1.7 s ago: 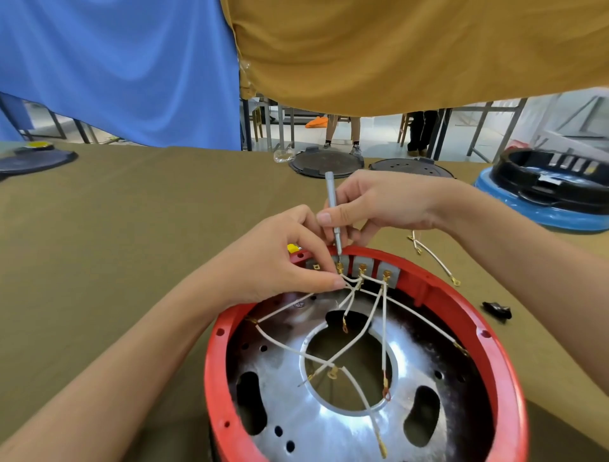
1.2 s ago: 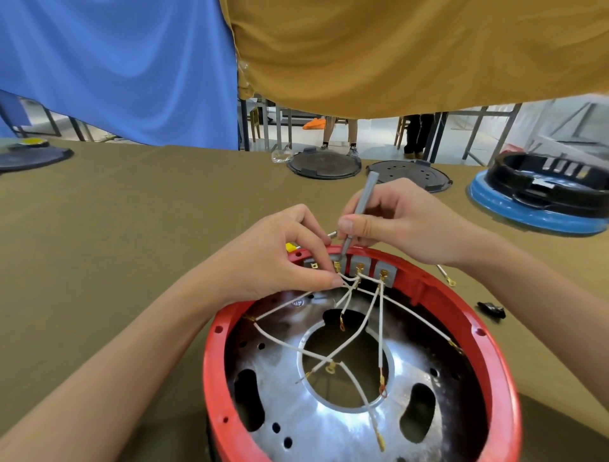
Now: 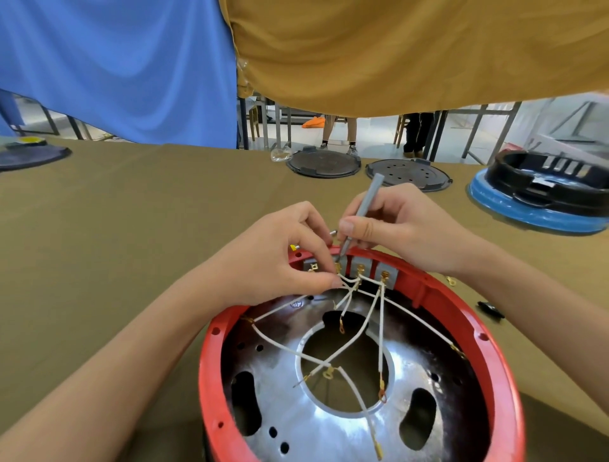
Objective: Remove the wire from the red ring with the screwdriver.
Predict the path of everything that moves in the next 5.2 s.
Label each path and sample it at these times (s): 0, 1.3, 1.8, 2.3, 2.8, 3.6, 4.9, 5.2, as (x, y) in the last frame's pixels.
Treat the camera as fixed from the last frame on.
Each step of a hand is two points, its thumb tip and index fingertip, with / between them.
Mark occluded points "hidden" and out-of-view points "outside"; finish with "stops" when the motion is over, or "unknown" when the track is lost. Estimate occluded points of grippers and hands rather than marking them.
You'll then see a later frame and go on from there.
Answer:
gray screwdriver: (360, 217) (353, 217) (352, 217) (344, 220) (347, 221) (335, 224) (362, 230) (390, 215)
white wire with brass terminals: (358, 285) (360, 289) (361, 289) (359, 291) (360, 292) (362, 294) (365, 300) (364, 300)
red ring housing with metal plate: (358, 374) (356, 379) (357, 380) (356, 382) (356, 384) (355, 387) (346, 400) (347, 398)
left hand: (344, 282)/(342, 280) (350, 289)/(342, 286) (351, 290)/(344, 287) (350, 293)/(344, 291) (348, 293)/(343, 289) (348, 285)/(344, 287) (350, 297)/(353, 300) (353, 298)/(357, 295)
right hand: (338, 220)/(336, 232) (333, 223)/(332, 237) (333, 221)/(331, 235) (327, 220)/(333, 243) (329, 219)/(333, 241) (316, 222)/(326, 247) (347, 232)/(342, 246) (371, 211)/(375, 229)

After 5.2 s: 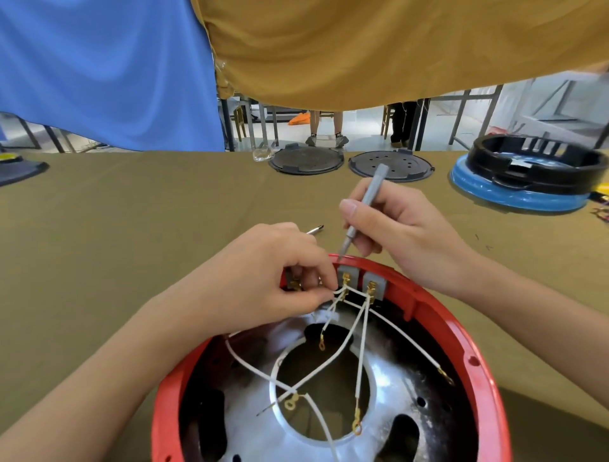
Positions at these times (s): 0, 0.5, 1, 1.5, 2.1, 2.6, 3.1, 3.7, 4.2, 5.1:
gray screwdriver: (362, 210) (357, 237) (356, 244) (359, 220) (346, 243) (362, 222) (351, 234) (364, 221) (352, 223) (366, 226)
right hand: (342, 207)/(348, 225) (330, 241)/(337, 255) (330, 245)/(342, 257) (336, 221)/(347, 239) (321, 252)/(334, 264) (341, 217)/(351, 239) (324, 244)/(334, 258) (340, 223)/(352, 242) (328, 222)/(346, 242) (342, 228)/(348, 244)

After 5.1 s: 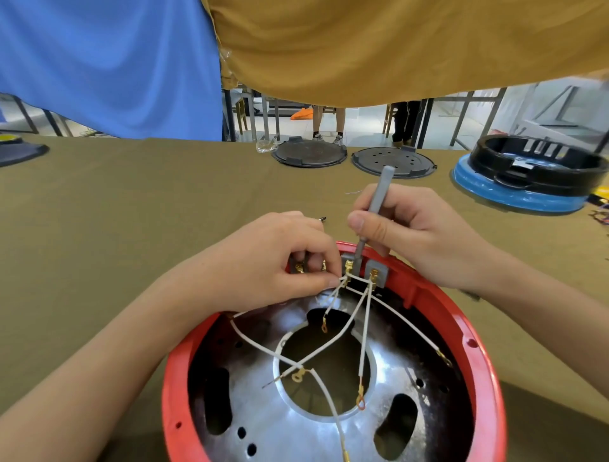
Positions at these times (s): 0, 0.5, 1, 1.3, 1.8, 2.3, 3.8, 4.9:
gray screwdriver: (372, 214) (371, 216) (374, 216) (370, 213) (370, 207) (370, 201) stops
white wire with brass terminals: (344, 284) (344, 283) (345, 283) (345, 284) (347, 276) (348, 264) stops
red ring housing with metal plate: (332, 372) (334, 373) (335, 373) (333, 372) (334, 355) (341, 341) stops
left hand: (337, 282)/(339, 281) (337, 283)/(337, 281) (338, 283)/(338, 281) (339, 283)/(338, 282) (343, 274)/(339, 273) (345, 263)/(342, 261) stops
right hand: (349, 215)/(353, 232) (350, 214)/(354, 230) (351, 216)/(354, 232) (347, 217)/(351, 233) (348, 202)/(360, 224) (351, 195)/(360, 214) (344, 201)/(346, 213) (350, 206)/(350, 215)

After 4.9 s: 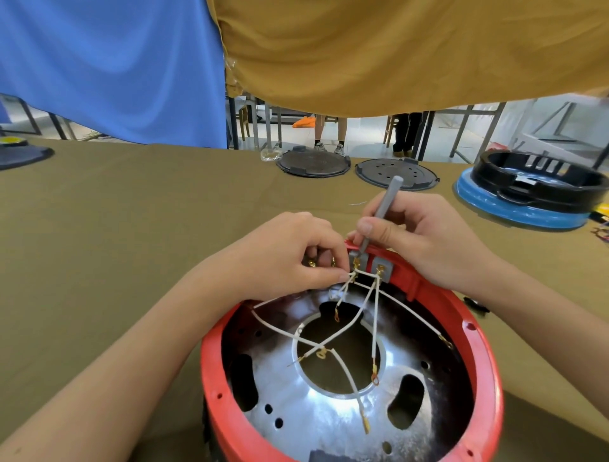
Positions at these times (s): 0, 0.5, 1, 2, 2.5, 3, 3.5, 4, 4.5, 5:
gray screwdriver: (378, 217) (377, 216) (376, 218) (372, 213) (366, 222) (377, 219) (389, 206) (374, 224) (367, 209) (364, 214)
white wire with brass terminals: (353, 279) (353, 281) (354, 282) (355, 284) (354, 285) (355, 285) (329, 274) (336, 270) stops
red ring housing with metal plate: (349, 358) (350, 360) (349, 361) (349, 365) (348, 366) (348, 366) (326, 353) stops
left hand: (349, 277)/(349, 276) (350, 278)/(350, 278) (351, 279)/(354, 280) (351, 279)/(353, 280) (350, 280)/(354, 280) (350, 282)/(350, 282) (325, 270)/(322, 274) (339, 274)/(352, 267) stops
right hand: (359, 221)/(358, 230) (359, 218)/(356, 229) (358, 217)/(357, 229) (353, 213)/(354, 230) (342, 230)/(345, 240) (359, 218)/(358, 233) (371, 205)/(366, 219) (350, 232)/(353, 238) (344, 214)/(354, 226) (339, 225)/(347, 233)

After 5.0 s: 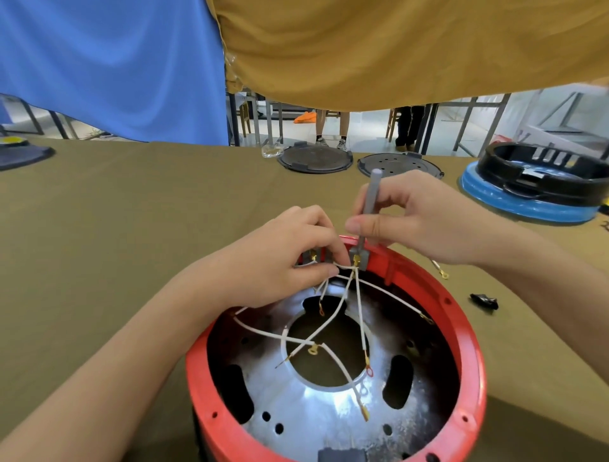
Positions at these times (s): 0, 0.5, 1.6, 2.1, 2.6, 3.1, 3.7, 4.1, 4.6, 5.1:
gray screwdriver: (367, 211) (376, 207) (388, 194) (363, 213) (342, 203) (353, 207) (356, 204) (351, 211) (364, 192) (340, 209)
left hand: (341, 270)/(352, 266) (342, 270)/(353, 267) (336, 270)/(342, 249) (338, 271)/(339, 268) (337, 272)/(336, 270) (338, 274)/(341, 270) (338, 274)/(339, 275) (337, 276)/(341, 276) (320, 274)/(316, 254) (327, 275)/(319, 271)
right hand: (342, 222)/(350, 230) (358, 212)/(358, 224) (371, 198)/(367, 207) (342, 222)/(347, 225) (321, 209)/(332, 218) (335, 212)/(338, 222) (339, 207)/(340, 217) (335, 214)/(338, 226) (349, 196)/(347, 205) (321, 217)/(324, 220)

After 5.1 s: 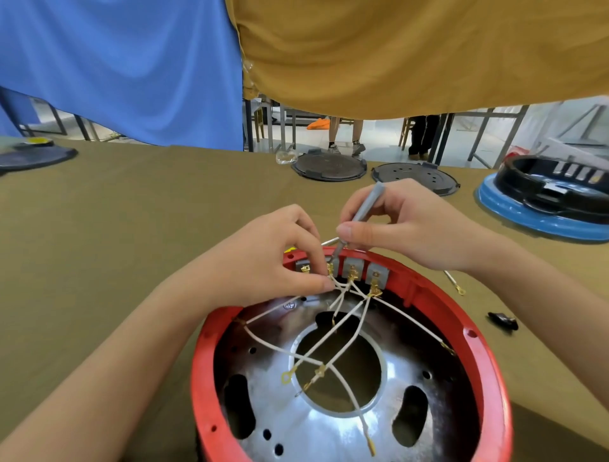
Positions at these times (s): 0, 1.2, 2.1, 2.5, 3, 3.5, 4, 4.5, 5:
gray screwdriver: (356, 221) (348, 222) (352, 226) (350, 233) (351, 228) (352, 226) (351, 225) (351, 236) (350, 230)
white wire with brass terminals: (347, 289) (352, 302) (355, 305) (355, 307) stops
red ring housing with metal plate: (349, 373) (339, 391) (336, 395) (333, 396) (337, 397) (337, 398) (336, 397) (331, 400) (331, 401)
left hand: (341, 287)/(333, 283) (340, 301)/(337, 296) (343, 304)/(337, 298) (341, 306)/(339, 299) stops
right hand: (337, 229)/(339, 231) (330, 227)/(332, 235) (335, 230)/(337, 239) (337, 235)/(337, 244) (332, 234)/(333, 244) (336, 234)/(336, 241) (332, 232)/(333, 239) (337, 237)/(334, 246) (335, 237)/(337, 243)

